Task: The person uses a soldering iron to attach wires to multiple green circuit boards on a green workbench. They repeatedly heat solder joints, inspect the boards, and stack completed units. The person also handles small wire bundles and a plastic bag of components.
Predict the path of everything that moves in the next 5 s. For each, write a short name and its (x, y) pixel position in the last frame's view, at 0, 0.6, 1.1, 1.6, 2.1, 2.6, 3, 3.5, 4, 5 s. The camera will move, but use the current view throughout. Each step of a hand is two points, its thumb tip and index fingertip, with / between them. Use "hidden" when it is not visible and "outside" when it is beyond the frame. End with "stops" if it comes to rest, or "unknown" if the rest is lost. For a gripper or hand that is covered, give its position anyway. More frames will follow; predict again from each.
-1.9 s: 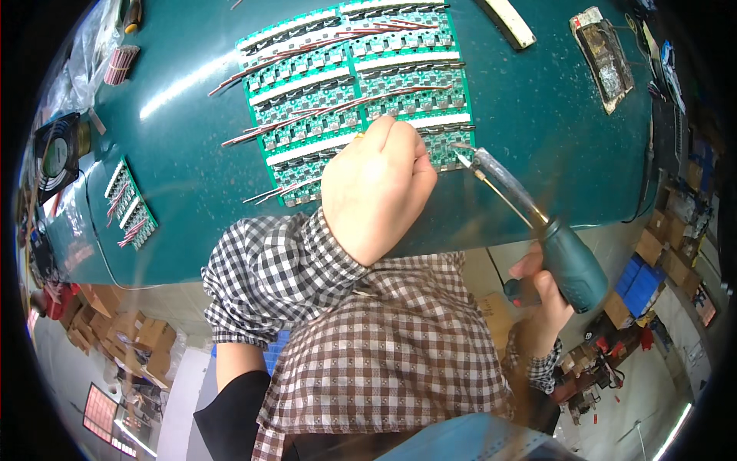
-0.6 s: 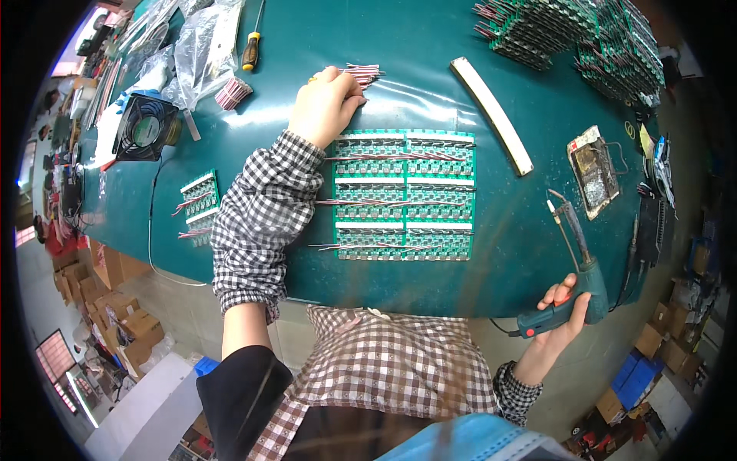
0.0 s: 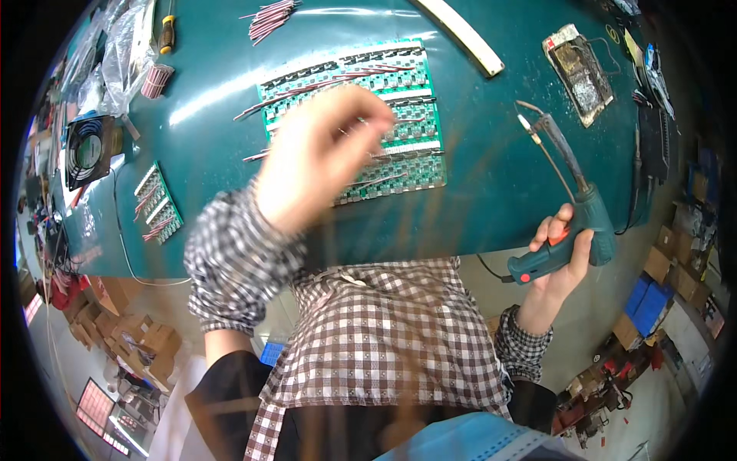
green soldering gun: (586, 203) (541, 181) (536, 204) (561, 230) (550, 233) (541, 234) (531, 237) (522, 243) stops
short red and white wire: (362, 121) (481, 215) (431, 208) (400, 175) (403, 172) stops
left hand: (377, 126)/(378, 118) (450, 225)/(472, 222) (416, 211)/(413, 203) (402, 173)/(399, 171) stops
right hand: (592, 233)/(563, 208) (491, 217)/(515, 186) (501, 228)/(510, 201) (558, 273)/(547, 222) (545, 273)/(535, 234) (535, 274)/(527, 240) (517, 280)/(516, 250) (503, 283)/(513, 251) (492, 286)/(518, 244) (493, 286)/(516, 247)

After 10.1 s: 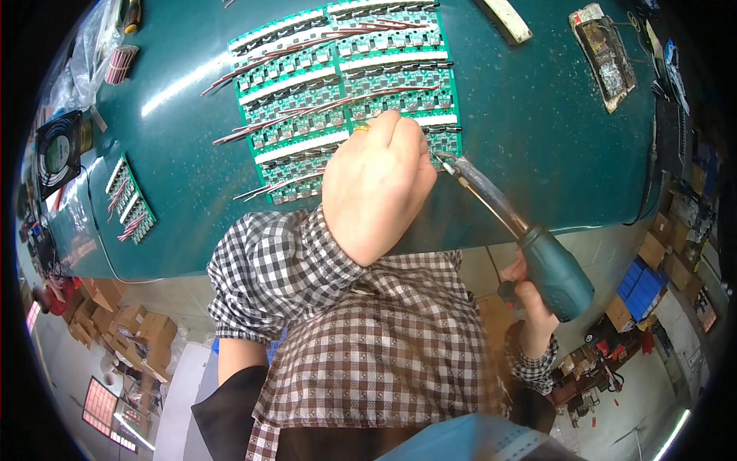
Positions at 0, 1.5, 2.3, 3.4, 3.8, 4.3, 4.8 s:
green soldering gun: (536, 240) (546, 241) (584, 181) (580, 137) (611, 162) (648, 191) (609, 211)
short red and white wire: hidden hidden hidden (247, 7) (281, 1) (372, 39) (425, 117)
left hand: (412, 156)/(411, 148) (413, 155)/(412, 150) (403, 177)/(409, 114) (249, 11)/(237, 14) (271, 7)/(262, 9) (348, 60)/(348, 50) (416, 123)/(410, 119)
right hand: (505, 289)/(531, 242) (522, 284)/(532, 252) (604, 215)/(559, 180) (597, 170)/(557, 149) (619, 190)/(590, 165) (632, 193)/(629, 181) (619, 240)/(588, 218)

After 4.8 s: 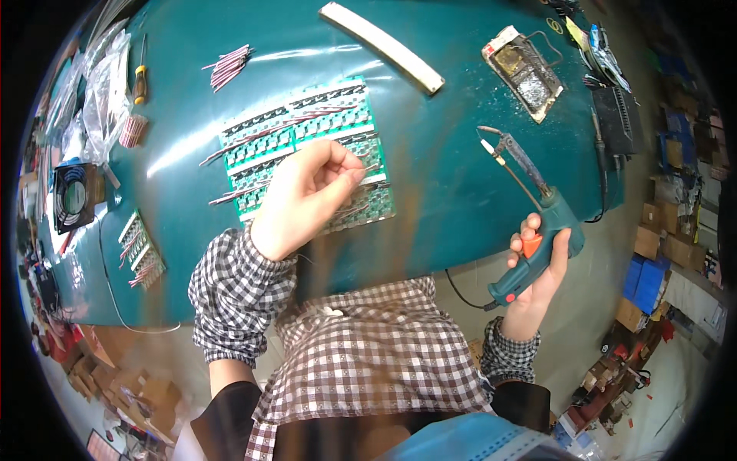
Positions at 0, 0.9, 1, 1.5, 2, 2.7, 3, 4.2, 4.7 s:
green soldering gun: (553, 207) (525, 232) (525, 233) (511, 247) (496, 252) (491, 256) stops
short red and white wire: (365, 169) (362, 204) (363, 203) stops
left hand: (358, 175)/(355, 173) (363, 202)/(359, 199) (367, 203)/(363, 201) stops
right hand: (571, 230)/(534, 220) (536, 266)/(507, 238) (534, 269)/(507, 240) (510, 285)/(496, 261) (488, 295)/(484, 273) (470, 302)/(490, 260) stops

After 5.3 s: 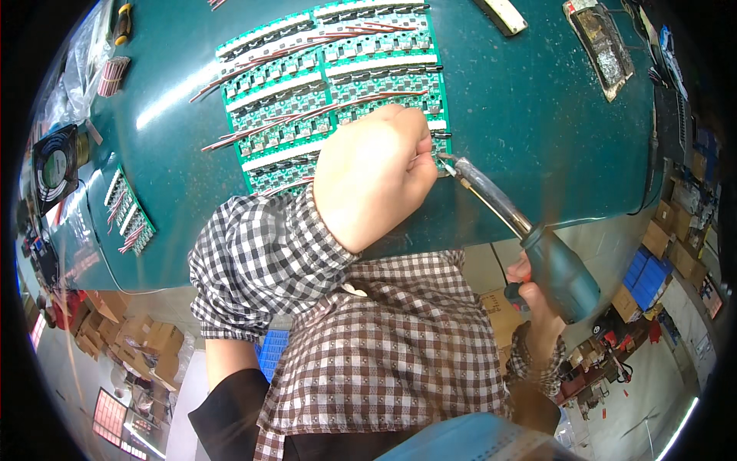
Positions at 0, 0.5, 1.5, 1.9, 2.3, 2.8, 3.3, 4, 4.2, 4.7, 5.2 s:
green soldering gun: (539, 241) (546, 242) (550, 242) (544, 241) (538, 242) (536, 243) (547, 241) (664, 186) (632, 202) (598, 235) (549, 244)
right hand: (508, 290)/(535, 246) (514, 292)/(539, 247) (524, 289)/(540, 249) (517, 290)/(539, 245) (506, 292)/(530, 252) (506, 289)/(528, 252) (523, 288)/(538, 249) (644, 187)/(643, 174) (629, 227)/(615, 199) (599, 274)/(575, 236) (520, 293)/(540, 247)

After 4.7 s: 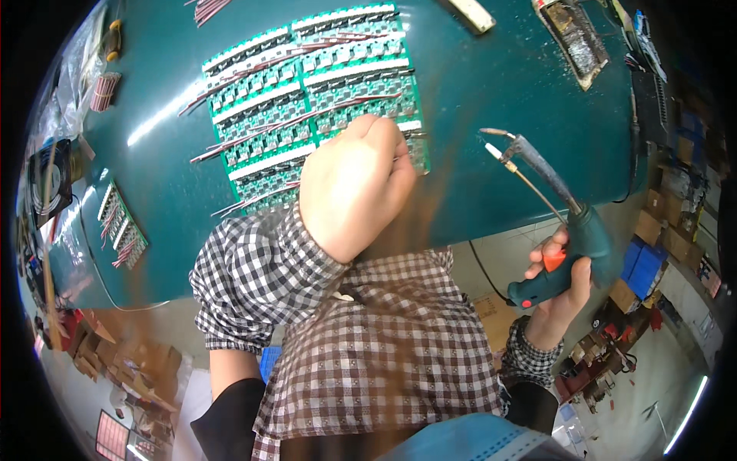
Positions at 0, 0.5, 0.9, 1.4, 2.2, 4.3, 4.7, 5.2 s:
green soldering gun: (583, 221) (533, 236) (524, 234) stops
right hand: (587, 260)/(560, 226) (508, 286)/(525, 239) (495, 286)/(518, 241) (494, 286)/(519, 238) (499, 285)/(518, 245) (495, 287)/(519, 249) (495, 289)/(522, 243) (495, 286)/(516, 249)

